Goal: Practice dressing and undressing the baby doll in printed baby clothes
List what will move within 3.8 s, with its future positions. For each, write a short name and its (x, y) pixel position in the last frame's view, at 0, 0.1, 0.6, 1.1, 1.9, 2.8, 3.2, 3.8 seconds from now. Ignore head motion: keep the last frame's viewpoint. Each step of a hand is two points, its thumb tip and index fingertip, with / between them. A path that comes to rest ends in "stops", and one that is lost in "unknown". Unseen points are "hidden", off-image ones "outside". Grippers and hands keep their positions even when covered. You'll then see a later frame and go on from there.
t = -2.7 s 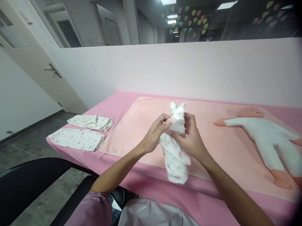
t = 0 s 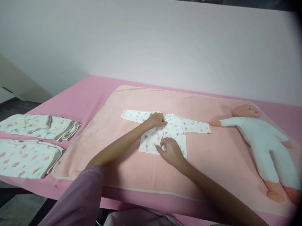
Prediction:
white printed baby shirt: (166, 132) (166, 132) (165, 132) (162, 133) (158, 132) (163, 136) (177, 141) (170, 136)
left hand: (167, 124)/(161, 125) (166, 124)/(161, 125) (163, 126)/(161, 126) (164, 122)/(161, 122) (149, 111)/(148, 114) (170, 122)/(166, 119) (174, 120)/(171, 121) (173, 125)/(166, 123)
right hand: (157, 145)/(164, 149) (158, 145)/(164, 150) (158, 149)/(162, 153) (158, 148)/(162, 153) (134, 140)/(132, 140) (165, 150)/(169, 152) (179, 152)/(182, 155) (162, 150)/(168, 152)

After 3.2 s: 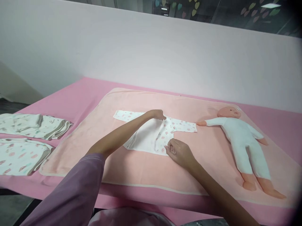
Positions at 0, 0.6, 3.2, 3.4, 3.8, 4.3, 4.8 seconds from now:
white printed baby shirt: (157, 134) (153, 131) (149, 131) (149, 131) (149, 131) (135, 136) (142, 135)
baby doll with white body: (240, 135) (240, 135) (224, 138) (192, 129) (161, 126) (161, 128) (164, 131)
left hand: (163, 120)/(160, 120) (162, 125)/(155, 122) (194, 124)/(189, 123) (161, 118)/(160, 116) (137, 118)/(136, 117) (134, 134)/(137, 132) (144, 125)/(140, 122)
right hand: (165, 148)/(168, 151) (151, 147)/(156, 149) unknown

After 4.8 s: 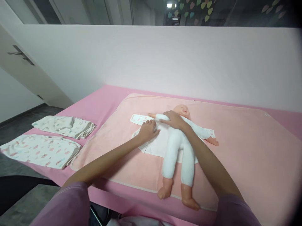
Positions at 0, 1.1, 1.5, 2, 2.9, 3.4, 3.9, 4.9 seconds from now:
white printed baby shirt: (160, 139) (156, 133) (182, 140) (155, 120) (186, 137) (185, 133) (168, 127) (169, 136)
baby doll with white body: (180, 136) (178, 134) (164, 130) (167, 133) (166, 131) (168, 135) stops
left hand: (159, 129)/(156, 126) (157, 115)/(154, 117) (160, 112)/(157, 113) (191, 129)/(189, 126) (189, 123)/(187, 123) (155, 125)/(154, 121) (158, 143)/(158, 141) (167, 122)/(169, 116)
right hand: (161, 120)/(164, 120) (190, 129)/(185, 119) (178, 122)/(175, 116) (182, 137)/(185, 139) (195, 126)/(198, 129) (193, 139)/(197, 139) (174, 148)/(172, 145) (171, 115)/(173, 120)

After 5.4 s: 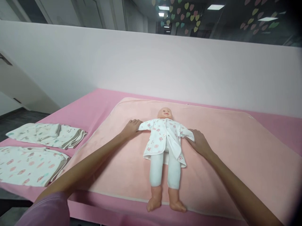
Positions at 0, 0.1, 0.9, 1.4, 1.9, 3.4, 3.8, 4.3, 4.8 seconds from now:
white printed baby shirt: (165, 137) (166, 136) (172, 132) (174, 133) (174, 131) (172, 134) stops
left hand: (144, 131)/(142, 125) (145, 126)/(143, 123) (148, 146)/(147, 139) (156, 147)/(155, 146) (172, 151)/(172, 145) (171, 135)/(169, 136) (170, 135)/(169, 136) (173, 134)/(172, 135) (173, 133)/(172, 135)
right hand: (188, 139)/(188, 132) (191, 134)/(191, 131) (196, 156)/(194, 147) (194, 155)/(196, 160) (181, 141)/(185, 140) (173, 136)/(177, 138) (174, 136)/(175, 137) (176, 134)/(175, 135) (175, 133)/(177, 134)

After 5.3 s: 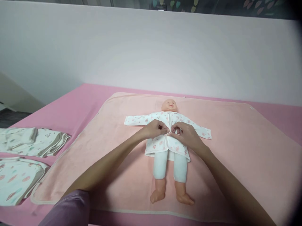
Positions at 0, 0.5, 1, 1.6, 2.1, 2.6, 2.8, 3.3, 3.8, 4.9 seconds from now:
left hand: (169, 132)/(168, 134) (171, 132)/(166, 133) (170, 131)/(166, 127) (171, 123)/(165, 124) (170, 122)/(166, 124) (170, 122)/(169, 123) (169, 122)/(169, 123) (169, 121)/(168, 123) (168, 133)/(164, 135) (166, 152)/(164, 148)
right hand: (170, 133)/(173, 133) (170, 133)/(172, 134) (174, 128)/(173, 127) (173, 120)/(172, 119) (173, 119)/(173, 119) (172, 122)/(174, 121) (172, 122)/(173, 121) (170, 123)/(174, 122) (170, 132)/(172, 134) (178, 147)/(179, 150)

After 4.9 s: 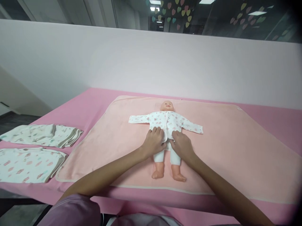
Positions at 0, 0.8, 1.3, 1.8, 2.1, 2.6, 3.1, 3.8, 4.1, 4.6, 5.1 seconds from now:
white printed baby shirt: (166, 125) (185, 133) stops
white printed baby pants: (30, 165) (30, 165) (15, 156) outside (147, 126) (187, 122) (182, 122) (176, 121) (172, 120) (180, 121) (181, 116)
right hand: (174, 138)/(174, 140) (199, 190)/(200, 190) (181, 204)/(180, 205) (179, 203)/(177, 185) unknown

